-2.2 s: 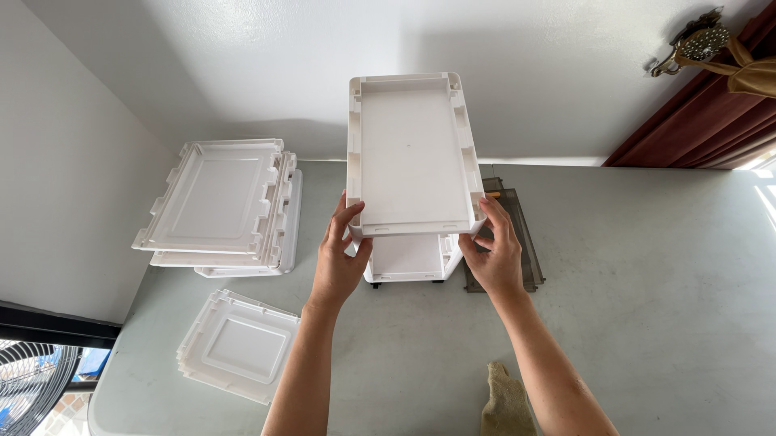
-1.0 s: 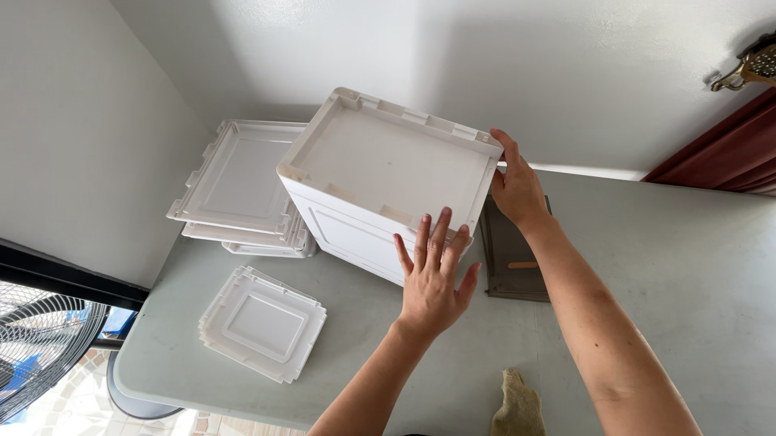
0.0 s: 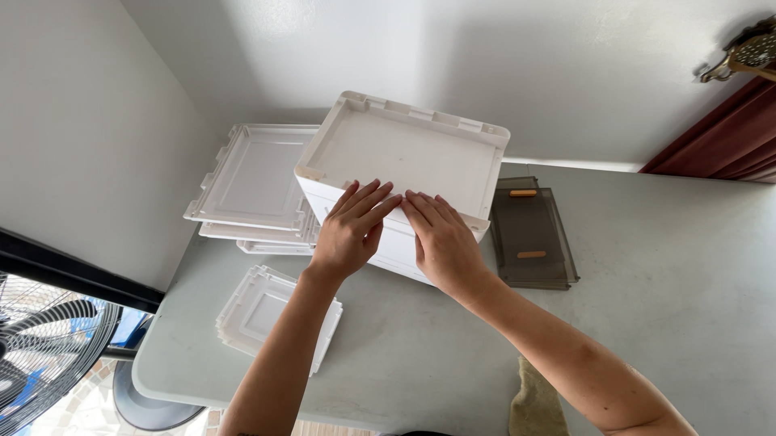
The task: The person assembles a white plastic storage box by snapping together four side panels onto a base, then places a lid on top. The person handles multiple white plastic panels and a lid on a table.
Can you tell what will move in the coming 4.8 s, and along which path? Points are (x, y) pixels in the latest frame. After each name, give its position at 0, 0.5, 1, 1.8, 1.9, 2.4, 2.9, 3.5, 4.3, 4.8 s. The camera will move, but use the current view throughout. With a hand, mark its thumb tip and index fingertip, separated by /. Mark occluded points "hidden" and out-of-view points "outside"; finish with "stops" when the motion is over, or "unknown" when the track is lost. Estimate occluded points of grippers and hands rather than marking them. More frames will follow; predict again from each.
white plastic storage box: (398, 182) (392, 185) (395, 184) (424, 168) (423, 163) (422, 162) (423, 160) (418, 163) (402, 159) (407, 155)
left hand: (378, 214)/(398, 195) (368, 223)/(395, 201) (388, 232)/(409, 199) (387, 226)/(396, 193) (393, 229)/(404, 197) (398, 227)/(411, 207) (391, 227)/(410, 213) (393, 233)/(407, 219) (398, 225)/(416, 196) (381, 225)/(399, 200)
right hand: (418, 224)/(405, 200) (400, 233)/(399, 204) (407, 225)/(423, 205) (477, 178)/(473, 161) (480, 169)/(479, 155) (483, 175)/(463, 148) (426, 230)/(414, 209) (406, 242)/(411, 219) (453, 205)/(464, 201) (483, 176)/(490, 147)

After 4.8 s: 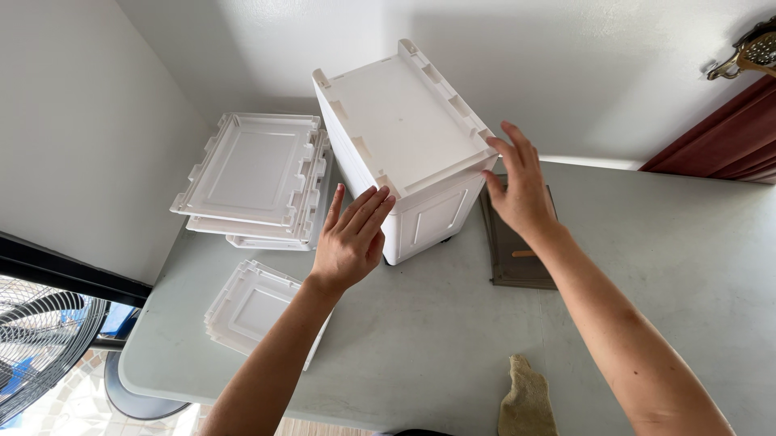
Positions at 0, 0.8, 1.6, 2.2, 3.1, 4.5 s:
left hand: (375, 221)/(394, 196) (369, 216)/(390, 197) (411, 238)/(420, 200) (422, 212)/(431, 167) (396, 183)/(399, 169) (395, 237)/(409, 217)
right hand: (481, 172)/(489, 142) (397, 227)/(390, 205) (420, 223)/(427, 208) (487, 187)/(502, 187) (417, 202)/(414, 170) (484, 178)/(460, 143)

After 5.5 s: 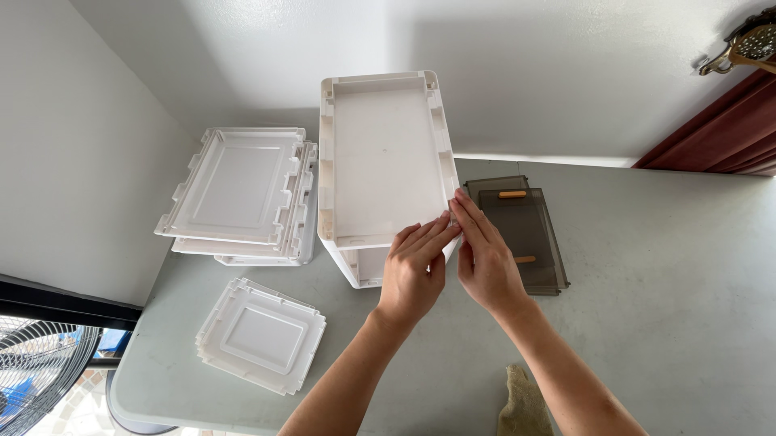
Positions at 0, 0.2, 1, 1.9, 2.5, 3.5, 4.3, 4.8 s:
white plastic storage box: (387, 177) (386, 176) (389, 180) (387, 186) (381, 192) stops
white plastic side panel with tabs: (238, 185) (238, 185) (238, 185) (238, 185) (238, 185) (238, 185) (227, 184) (175, 202)
left hand: (434, 245)/(459, 224) (438, 243)/(454, 221) (355, 183)/(333, 155) (355, 188)/(333, 160) (281, 274)/(265, 239) (128, 317)/(132, 295) (141, 302)/(150, 282) (227, 265)/(237, 249)
right hand: (468, 234)/(453, 199) (472, 233)/(451, 199) (432, 177)/(438, 147) (438, 178)/(436, 152) (384, 250)/(365, 245) (247, 254)/(239, 233) (275, 228)/(263, 220) (246, 239)/(241, 231)

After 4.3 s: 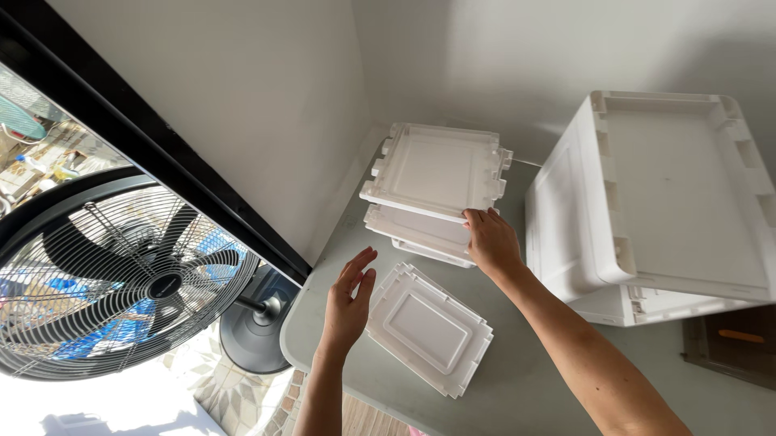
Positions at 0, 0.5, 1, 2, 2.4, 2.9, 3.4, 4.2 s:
white plastic storage box: (655, 208) (655, 208) (655, 208) (655, 208) (655, 208) (655, 208) (655, 208) (615, 252)
white plastic side panel with tabs: (436, 171) (425, 181) (445, 196) (725, 95) (709, 112) (679, 113) (642, 110) (673, 123)
left hand: (371, 270)/(377, 252) (441, 255)/(439, 240) (438, 277)/(449, 257) (522, 252)/(525, 228) (475, 245)/(482, 225) (492, 237)/(501, 221) (495, 235)/(505, 220) (527, 238)/(537, 223)
right hand: (476, 228)/(468, 218) (496, 240)/(492, 230) (554, 261)/(531, 250) (683, 235)/(690, 208) (635, 229)/(650, 213) (613, 231)/(628, 229) (606, 229)/(619, 230) (719, 255)/(732, 222)

